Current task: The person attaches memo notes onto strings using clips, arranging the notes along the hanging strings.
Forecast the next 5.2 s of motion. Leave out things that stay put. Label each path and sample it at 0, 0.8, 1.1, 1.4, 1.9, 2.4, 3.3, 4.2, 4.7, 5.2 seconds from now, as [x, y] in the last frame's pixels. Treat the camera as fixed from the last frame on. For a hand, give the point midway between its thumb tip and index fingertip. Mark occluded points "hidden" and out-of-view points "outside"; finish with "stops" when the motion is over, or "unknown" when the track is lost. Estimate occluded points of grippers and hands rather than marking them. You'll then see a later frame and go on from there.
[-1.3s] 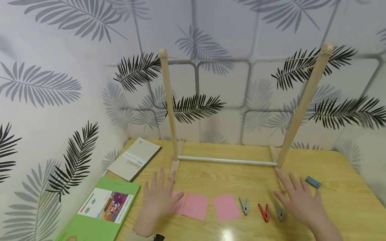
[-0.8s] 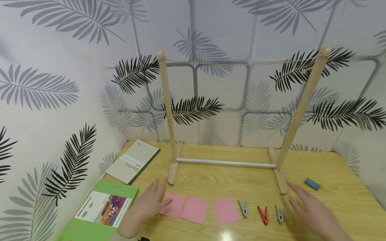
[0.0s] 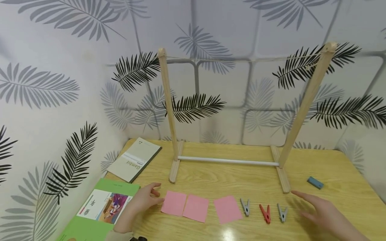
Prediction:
pink memo note: [174, 203] [174, 203] [174, 203] [174, 203] [174, 202] [174, 201] [178, 195] [178, 185] [179, 175] [189, 151]
gray clothespin: [282, 214] [282, 214] [282, 214] [283, 215] [284, 212] [287, 208] [284, 206] [278, 192] [274, 177] [268, 156]
left hand: [166, 186] [169, 191] [171, 191] [171, 193] [168, 195] [167, 193] [171, 187] [170, 178] [171, 169] [179, 146]
right hand: [288, 197] [280, 201] [279, 202] [280, 205] [283, 206] [285, 202] [281, 197] [278, 184] [273, 171] [269, 152]

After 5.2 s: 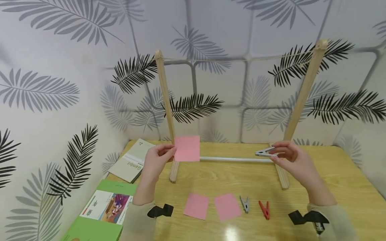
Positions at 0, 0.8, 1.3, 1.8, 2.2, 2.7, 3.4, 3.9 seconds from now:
pink memo note: [187, 149] [186, 124] [188, 118] [193, 110] [192, 105] [191, 99] [193, 92] [194, 87]
gray clothespin: [265, 153] [259, 117] [247, 102] [234, 91] [225, 80] [220, 67] [214, 56] [204, 51]
left hand: [178, 146] [177, 123] [179, 118] [184, 110] [182, 106] [182, 101] [183, 94] [183, 90]
right hand: [266, 149] [262, 118] [249, 102] [235, 91] [228, 81] [222, 71] [214, 58] [205, 53]

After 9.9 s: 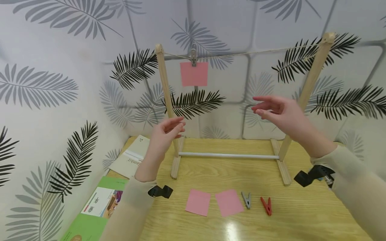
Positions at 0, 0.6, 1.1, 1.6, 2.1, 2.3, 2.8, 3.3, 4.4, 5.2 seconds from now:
left hand: [185, 122] [182, 140] [182, 153] [185, 161] [190, 168] [192, 171] [194, 177] [194, 180] [194, 186] [193, 189]
right hand: [250, 107] [257, 134] [262, 153] [264, 161] [267, 170] [265, 174] [264, 184] [264, 188] [262, 194] [263, 195]

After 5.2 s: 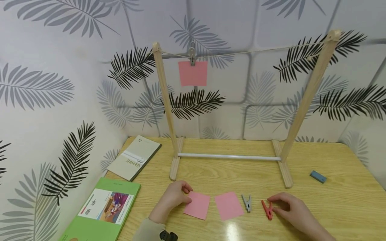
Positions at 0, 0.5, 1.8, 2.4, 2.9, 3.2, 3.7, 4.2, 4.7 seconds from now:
pink memo note: [197, 205] [197, 205] [197, 205] [199, 202] [198, 202] [197, 201] [198, 199] [201, 198] [203, 197]
red clothespin: [268, 210] [268, 210] [265, 204] [268, 197] [270, 195] [272, 195] [273, 192] [272, 191] [274, 189]
left hand: [193, 190] [193, 190] [193, 187] [194, 186] [192, 185] [192, 185] [193, 183] [195, 182] [197, 180]
right hand: [264, 198] [264, 197] [265, 199] [267, 194] [269, 192] [272, 190] [273, 186] stops

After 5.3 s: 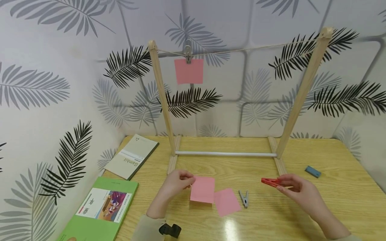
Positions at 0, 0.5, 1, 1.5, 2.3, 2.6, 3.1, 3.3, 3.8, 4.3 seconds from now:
pink memo note: [203, 189] [204, 187] [205, 184] [207, 181] [208, 177] [208, 175] [209, 168] [210, 166] [213, 161] [217, 159]
red clothespin: [270, 181] [271, 178] [271, 174] [270, 171] [271, 162] [270, 158] [268, 150] [268, 147] [267, 141] [266, 137]
left hand: [196, 174] [197, 172] [198, 170] [199, 168] [200, 163] [199, 162] [201, 156] [201, 154] [204, 148] [209, 147]
right hand: [270, 178] [271, 174] [272, 169] [271, 166] [272, 159] [272, 155] [270, 147] [269, 145] [268, 138] [266, 133]

